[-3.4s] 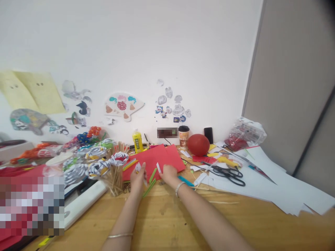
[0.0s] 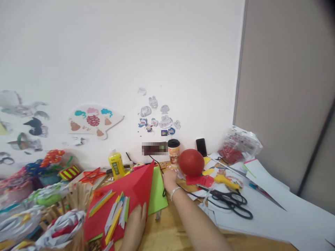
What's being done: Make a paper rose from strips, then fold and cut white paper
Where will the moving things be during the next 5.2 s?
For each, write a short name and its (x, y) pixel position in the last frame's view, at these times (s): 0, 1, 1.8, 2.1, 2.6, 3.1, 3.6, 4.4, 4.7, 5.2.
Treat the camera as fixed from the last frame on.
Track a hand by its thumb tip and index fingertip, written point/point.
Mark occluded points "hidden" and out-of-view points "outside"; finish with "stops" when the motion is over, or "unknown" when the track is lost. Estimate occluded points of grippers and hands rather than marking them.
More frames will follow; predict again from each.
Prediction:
red paper sheets: (128, 195) (135, 190) stops
small folded white paper strip: hidden (173, 164) (136, 189) (144, 192) (145, 192) hidden hidden hidden hidden hidden
white paper offcut: (309, 234) (309, 234) (309, 234) (309, 234) (309, 234) (309, 234) (309, 234) (311, 244) (263, 210) outside
left hand: (145, 204)/(145, 213) (149, 204)/(151, 201) (141, 198)/(141, 197) (145, 199)/(145, 202) (146, 200)/(147, 205) (151, 206)/(152, 204) (154, 208)/(155, 208) stops

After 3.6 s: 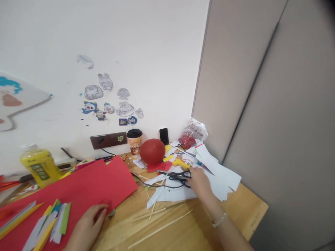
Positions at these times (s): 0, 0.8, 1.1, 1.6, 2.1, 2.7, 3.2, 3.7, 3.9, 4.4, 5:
white paper offcut: (220, 188) (225, 195) (204, 182) (232, 196) (233, 179) hidden hidden hidden hidden hidden hidden
white paper sheets: (182, 192) (182, 192) (182, 192) (182, 192) (182, 192) (182, 192) (193, 190) (193, 188) (194, 188) (197, 188) (211, 184)
left hand: (107, 209)/(108, 209) (107, 209)/(109, 210) (108, 209)/(110, 210) (107, 209)/(109, 210) (107, 209)/(111, 210) (124, 209)/(126, 207) (170, 197)/(172, 193) (173, 194)/(174, 195) (175, 196)/(175, 195) (173, 195)/(175, 191) (173, 190)/(176, 192)
right hand: (188, 179)/(187, 173) (215, 178)/(212, 177) (215, 191)/(211, 181) (234, 187)/(221, 179) (219, 175)/(218, 169) (195, 187)/(193, 180) (189, 194)/(186, 184) (189, 191)/(186, 184) (188, 192)/(186, 184) (187, 191)/(186, 184) (183, 192)/(183, 195)

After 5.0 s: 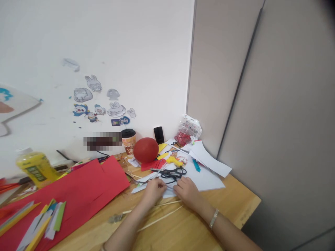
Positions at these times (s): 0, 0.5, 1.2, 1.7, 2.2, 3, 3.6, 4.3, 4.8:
left hand: (164, 187)/(167, 189) (166, 187)/(167, 189) (167, 191)/(168, 186) (165, 196)/(167, 187) (164, 195)/(168, 187) (166, 193)/(167, 194) (165, 187)/(166, 190) (179, 184)/(179, 184) unknown
right hand: (174, 189)/(175, 192) (176, 190)/(174, 190) (179, 193)/(179, 190) (178, 192)/(179, 192) (179, 193)/(178, 192) (178, 191)/(178, 191) (178, 191)/(177, 190) (180, 185)/(178, 182) (182, 178)/(179, 178)

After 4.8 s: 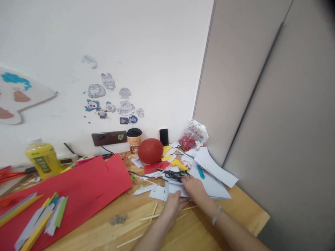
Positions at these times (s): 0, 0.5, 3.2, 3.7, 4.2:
white paper sheets: (202, 187) (195, 189) outside outside outside
long wooden skewer: (131, 241) (131, 241) (131, 241) (125, 230) (121, 222)
wooden skewer: (150, 218) (150, 218) (150, 218) outside (124, 237)
right hand: (186, 184)/(183, 183) (187, 201)/(187, 194) outside (134, 213)/(131, 214) (143, 210)/(143, 209)

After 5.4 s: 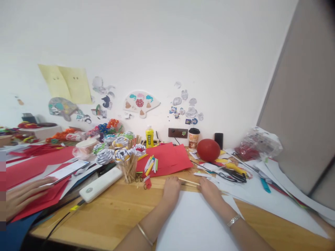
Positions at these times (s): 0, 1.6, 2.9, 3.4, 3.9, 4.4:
long wooden skewer: (189, 182) (227, 174) (264, 193) stops
wooden skewer: (189, 185) (227, 178) (250, 188) stops
left hand: (180, 184)/(182, 184) (175, 181)/(177, 182) (189, 182)/(190, 192) (190, 187)/(187, 185) (189, 187)/(186, 186) (189, 190)/(187, 186)
right hand: (201, 185)/(199, 184) (236, 176)/(232, 178) (193, 183)/(191, 184) (190, 186)/(188, 181) (190, 185)/(187, 184) (195, 182)/(193, 183)

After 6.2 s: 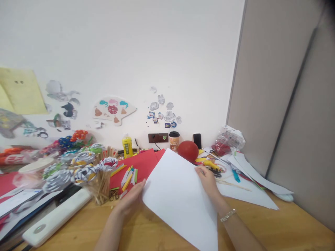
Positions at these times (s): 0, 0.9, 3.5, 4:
white paper sheets: (182, 195) (169, 166) (174, 165) (177, 217)
left hand: (144, 180)/(152, 183) (157, 174)/(157, 174) (158, 184)/(159, 180) (152, 193)/(157, 195)
right hand: (196, 167)/(194, 171) (183, 177)/(179, 179) (184, 182)/(180, 177) unknown

